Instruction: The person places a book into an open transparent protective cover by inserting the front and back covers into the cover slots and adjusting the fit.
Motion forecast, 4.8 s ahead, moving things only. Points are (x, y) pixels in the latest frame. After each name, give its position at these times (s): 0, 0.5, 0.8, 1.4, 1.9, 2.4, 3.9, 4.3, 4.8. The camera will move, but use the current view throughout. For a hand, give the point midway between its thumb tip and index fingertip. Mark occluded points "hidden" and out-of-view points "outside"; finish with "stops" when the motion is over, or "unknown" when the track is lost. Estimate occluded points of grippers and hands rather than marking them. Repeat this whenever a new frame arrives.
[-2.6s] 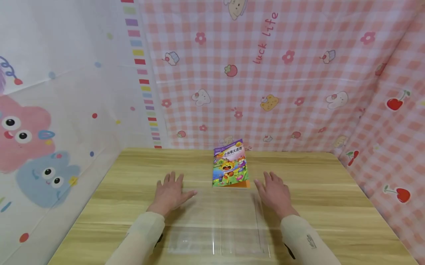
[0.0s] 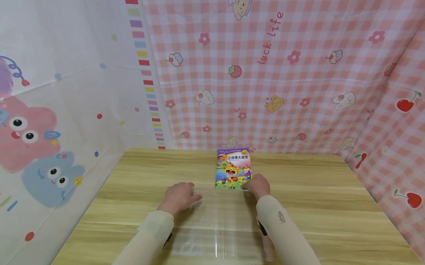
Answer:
colorful children's storybook: (233, 169) (233, 168) (233, 168) (234, 166) (233, 163) (234, 165) (240, 179) (243, 191) (244, 201)
transparent plastic book cover: (220, 219) (220, 219) (220, 219) (220, 219) (220, 219) (220, 219) (219, 212) stops
right hand: (244, 184) (247, 181) (246, 176) (246, 165) (246, 165) (247, 166) (255, 177) (259, 189) (260, 201)

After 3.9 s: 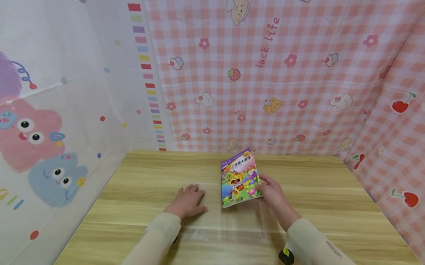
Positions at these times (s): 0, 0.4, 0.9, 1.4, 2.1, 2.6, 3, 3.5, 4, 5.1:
colorful children's storybook: (240, 179) (243, 191) (244, 200) (244, 203) (244, 205) stops
right hand: (254, 178) (258, 189) (259, 201) (262, 207) (261, 211) (260, 210) (259, 205) (258, 206) (257, 203) (247, 186)

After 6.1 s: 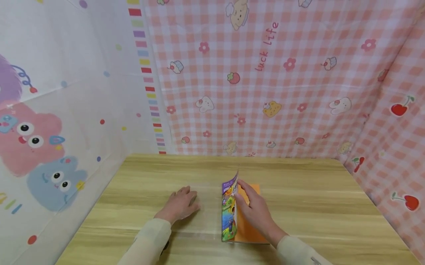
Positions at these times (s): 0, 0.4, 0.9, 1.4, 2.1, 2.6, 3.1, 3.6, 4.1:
transparent plastic book cover: (214, 211) (214, 211) (214, 211) (214, 211) (202, 212) (201, 211) (199, 211) (201, 212) hidden
right hand: (233, 185) (221, 190) (215, 194) (211, 198) (209, 203) (207, 207) (211, 199) (212, 202) (212, 206)

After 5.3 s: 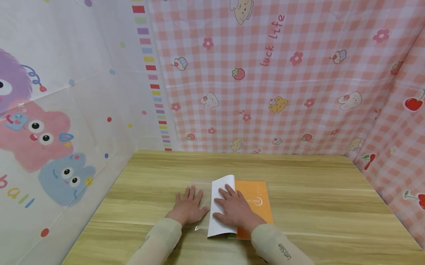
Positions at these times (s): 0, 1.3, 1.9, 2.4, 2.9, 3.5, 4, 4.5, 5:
colorful children's storybook: (239, 208) (239, 208) (239, 209) (239, 209) (238, 209) (236, 208) (234, 209) (233, 208) (231, 208)
transparent plastic book cover: (205, 208) (204, 208) hidden hidden hidden (199, 208) (197, 208) (194, 208) (193, 208)

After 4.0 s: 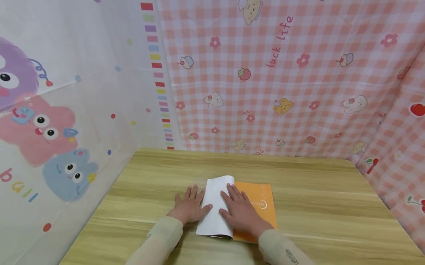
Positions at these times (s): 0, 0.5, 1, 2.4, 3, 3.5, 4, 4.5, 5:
colorful children's storybook: (236, 209) (235, 209) (233, 209) (228, 209) stops
transparent plastic book cover: (200, 208) (198, 208) (196, 208) (191, 208) (189, 207) (188, 203) stops
right hand: (219, 198) (217, 199) (221, 200) (216, 202) (218, 200) (217, 200) (222, 202) (241, 198) (259, 190)

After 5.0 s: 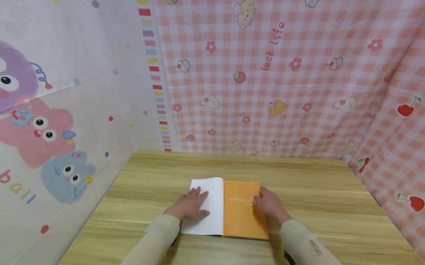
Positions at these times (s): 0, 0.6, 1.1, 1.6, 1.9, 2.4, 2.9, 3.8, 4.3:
right hand: (255, 189) (261, 188) (258, 187) (255, 178) (253, 176) (259, 188) (256, 190) (232, 176) (229, 177)

